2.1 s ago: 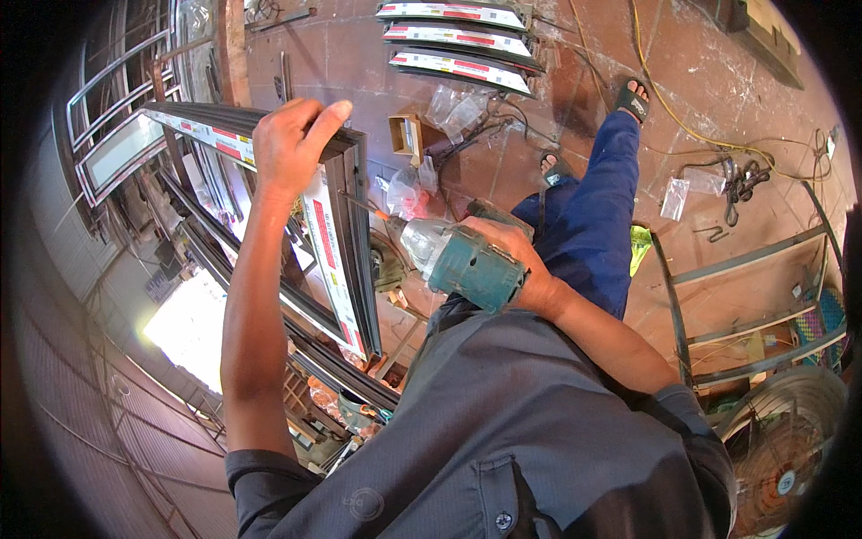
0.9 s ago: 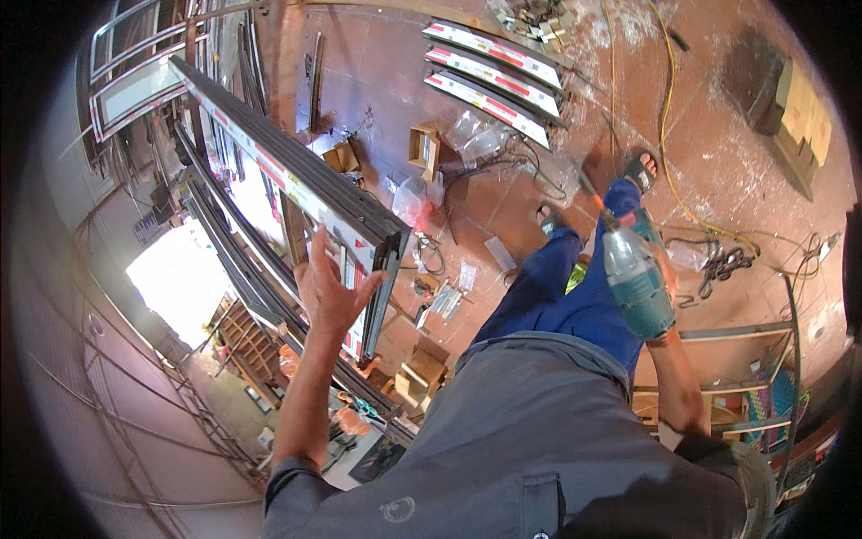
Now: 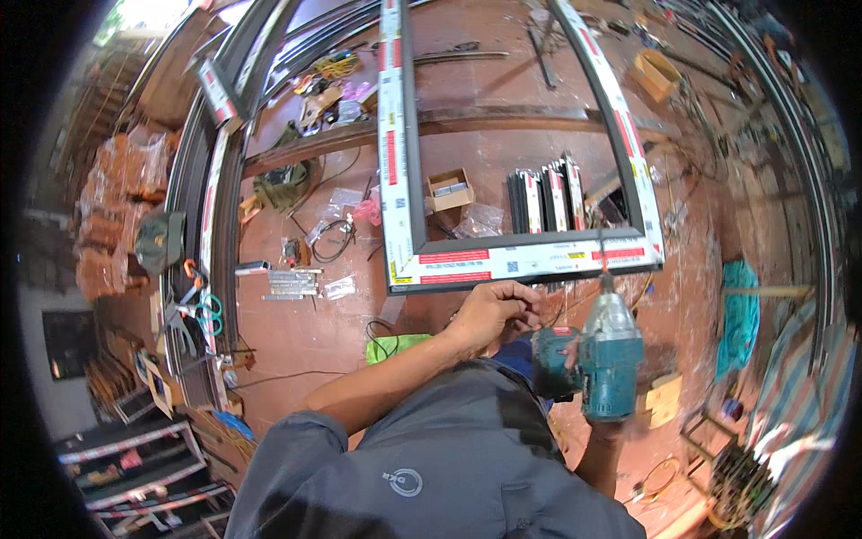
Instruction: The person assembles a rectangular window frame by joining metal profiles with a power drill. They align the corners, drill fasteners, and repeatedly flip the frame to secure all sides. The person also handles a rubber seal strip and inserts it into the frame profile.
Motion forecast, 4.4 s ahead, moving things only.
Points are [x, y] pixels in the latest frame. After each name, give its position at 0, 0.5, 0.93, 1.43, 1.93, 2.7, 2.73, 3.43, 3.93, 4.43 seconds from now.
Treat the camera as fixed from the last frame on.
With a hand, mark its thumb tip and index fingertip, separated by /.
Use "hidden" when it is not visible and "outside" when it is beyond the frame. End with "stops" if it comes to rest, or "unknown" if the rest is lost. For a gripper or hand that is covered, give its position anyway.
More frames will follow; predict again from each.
teal cordless drill: [605, 361] [552, 341] [445, 342] [351, 370] [381, 322] [358, 231] [357, 245] [338, 249] [331, 341] [381, 368]
three-sided metal window frame: [523, 260] [523, 260] [523, 260] [497, 254] [507, 229] [519, 227] [517, 231] [534, 245] stops
left hand: [525, 303]/[538, 298] [496, 318]/[474, 268] [469, 371]/[422, 332] [377, 369]/[355, 351] [385, 335]/[379, 318] [361, 257]/[370, 240] [361, 270]/[366, 247] [345, 270]/[348, 269] [355, 347]/[336, 326] [406, 368]/[385, 346]
right hand: [621, 362]/[592, 325] [541, 304]/[505, 322] [424, 314]/[414, 323] [447, 288]/[430, 213] [459, 287]/[417, 216] [452, 276]/[416, 216] [450, 275]/[413, 216] [457, 265]/[456, 255] [425, 249]/[418, 248] [400, 242]/[394, 246]

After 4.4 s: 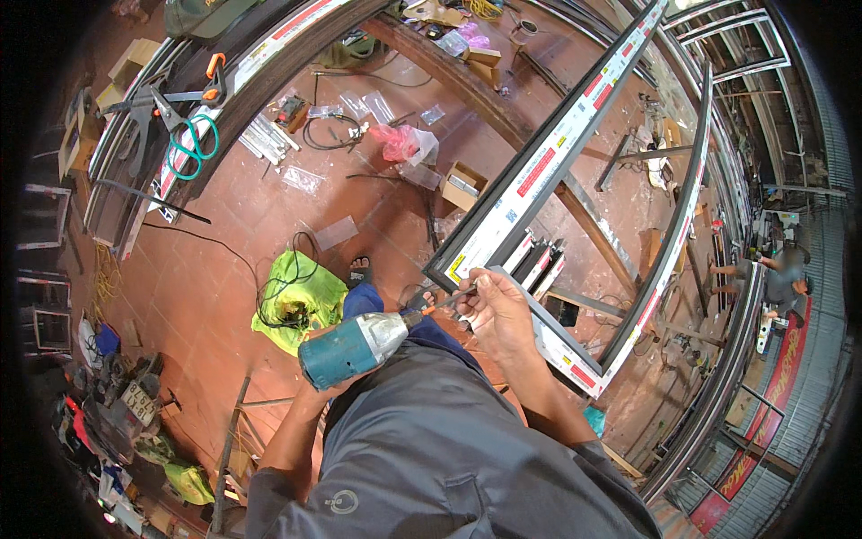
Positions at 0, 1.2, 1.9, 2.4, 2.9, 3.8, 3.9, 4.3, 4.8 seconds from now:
teal cordless drill: [350, 349] [355, 273] [378, 238] [458, 156] [403, 208] [406, 206] [407, 206] [401, 185] [343, 256]
three-sided metal window frame: [533, 327] [528, 286] [543, 301] [551, 314] [543, 330] [546, 338] [547, 337] [542, 323] [518, 294]
left hand: [377, 365]/[368, 332] [364, 299]/[360, 275] [380, 264]/[385, 245] [428, 192]/[432, 192] [381, 240]/[400, 218] [385, 238]/[397, 226] [386, 237]/[395, 228] [390, 216]/[383, 217] [351, 275]/[339, 254]
right hand: [484, 277]/[473, 272] [465, 303]/[500, 245] [477, 306]/[512, 249] [472, 316]/[529, 252] [470, 320]/[527, 259] [467, 329]/[533, 265] [465, 328]/[533, 264] [467, 318]/[523, 254] [468, 285]/[468, 244]

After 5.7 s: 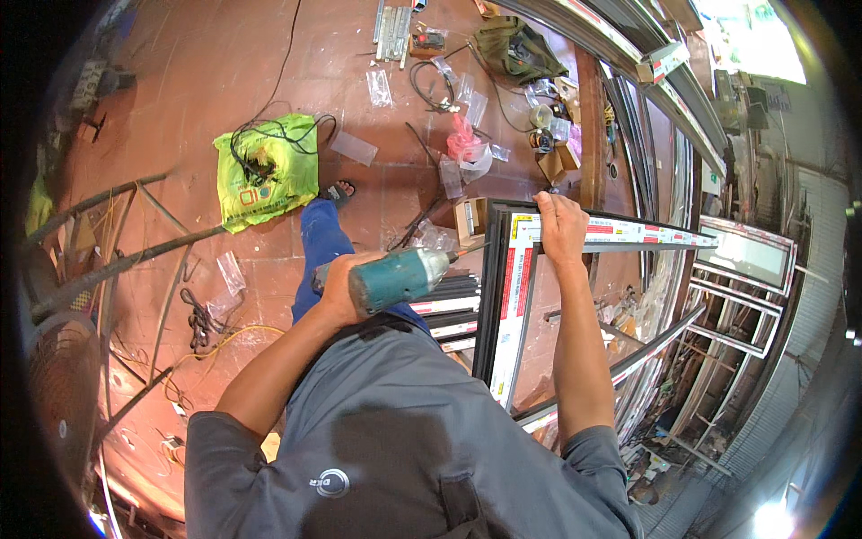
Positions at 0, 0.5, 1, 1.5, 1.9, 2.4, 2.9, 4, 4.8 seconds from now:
teal cordless drill: [395, 279] [418, 281] [411, 257] [415, 271] [423, 275] [424, 280] [331, 255] [358, 295] [310, 418]
three-sided metal window frame: [509, 299] [519, 292] [527, 291] [535, 303] [541, 308] [535, 301] [502, 308] [472, 330] [548, 353]
left hand: [393, 293]/[395, 266] [415, 297]/[408, 279] [405, 259]/[417, 237] [411, 283]/[420, 262] [421, 294]/[431, 274] [426, 300]/[433, 282] [362, 270]/[358, 268] [324, 273]/[370, 276] [508, 419]/[532, 395]
right hand: [544, 196]/[541, 200] [549, 193]/[541, 201] [533, 184]/[539, 196] [535, 186]/[541, 204] [538, 186]/[545, 207] [537, 184]/[542, 203] [502, 214]/[516, 214] [368, 289]/[370, 293] [314, 419]/[300, 421]

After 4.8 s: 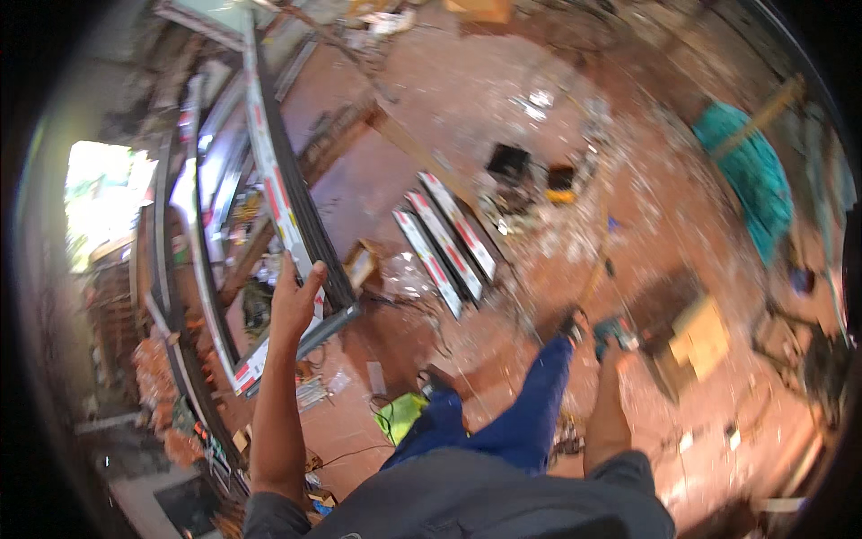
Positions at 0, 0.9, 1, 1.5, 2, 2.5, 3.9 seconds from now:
teal cordless drill: [613, 336] [624, 308] [623, 300] stops
three-sided metal window frame: [290, 236] [265, 224] [270, 224] [285, 174] [278, 165] [280, 142] [278, 54]
left hand: [320, 269]/[296, 252] [304, 273]/[266, 262] [310, 267]/[270, 255] [315, 217]/[276, 238] [315, 217]/[277, 246] [271, 201]/[263, 243] [187, 151]/[172, 167]
right hand: [608, 335]/[625, 343] [625, 316]/[637, 322] [632, 309]/[640, 314] [672, 146]/[668, 160] [555, 52]/[561, 59] outside [276, 66]/[278, 78]

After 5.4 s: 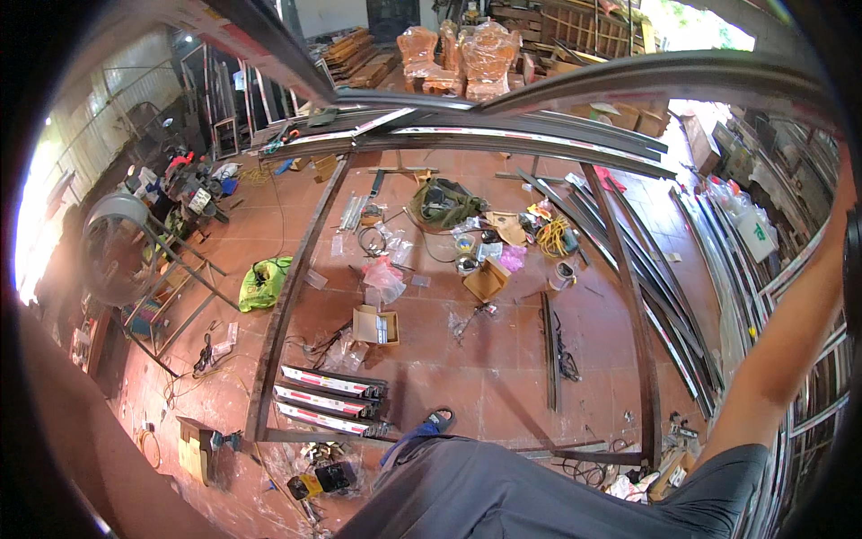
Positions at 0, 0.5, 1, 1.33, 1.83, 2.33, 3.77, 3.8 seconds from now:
three-sided metal window frame: [579, 78] [406, 81] [375, 315] [394, 354] [394, 378] [394, 363] [270, 326] [270, 326]
left hand: [295, 365]/[231, 266] [184, 159]/[196, 136] [473, 308]/[469, 303] [461, 345]/[469, 346] [480, 373]/[491, 381] [533, 366]/[538, 375] outside outside

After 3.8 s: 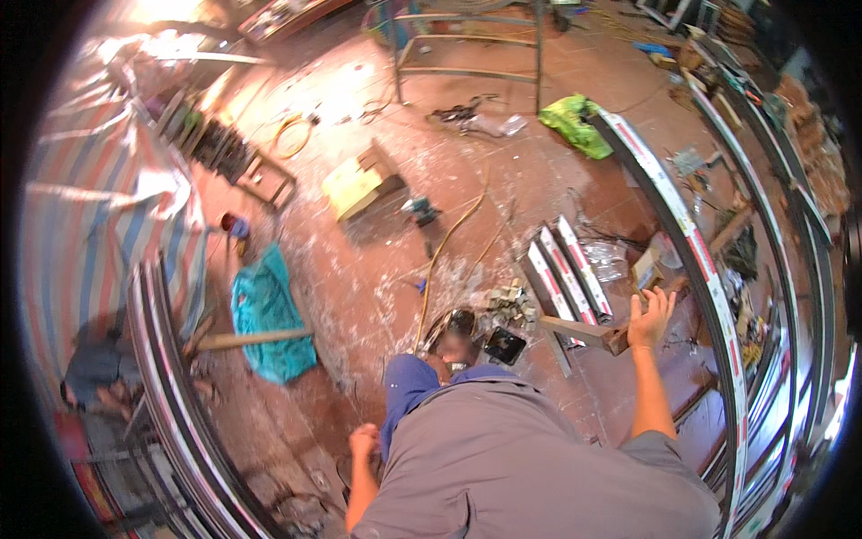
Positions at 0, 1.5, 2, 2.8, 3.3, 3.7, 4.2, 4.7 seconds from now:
three-sided metal window frame: [698, 263] [663, 249] [656, 234] [662, 311] [711, 243] [710, 267] [728, 339] [735, 350]
left hand: [371, 424]/[374, 430] [560, 125]/[562, 120] [584, 77]/[591, 85] [707, 113]/[704, 115] [708, 129]/[709, 130] [707, 135]/[709, 139] [713, 148]/[708, 151] [720, 166]/[718, 171]
right hand: [635, 299]/[647, 292] [629, 250]/[628, 253] [631, 228]/[625, 236] [604, 260]/[600, 261] [609, 245]/[608, 261] [613, 242]/[609, 247] [605, 267]/[601, 269] [634, 282]/[628, 279]

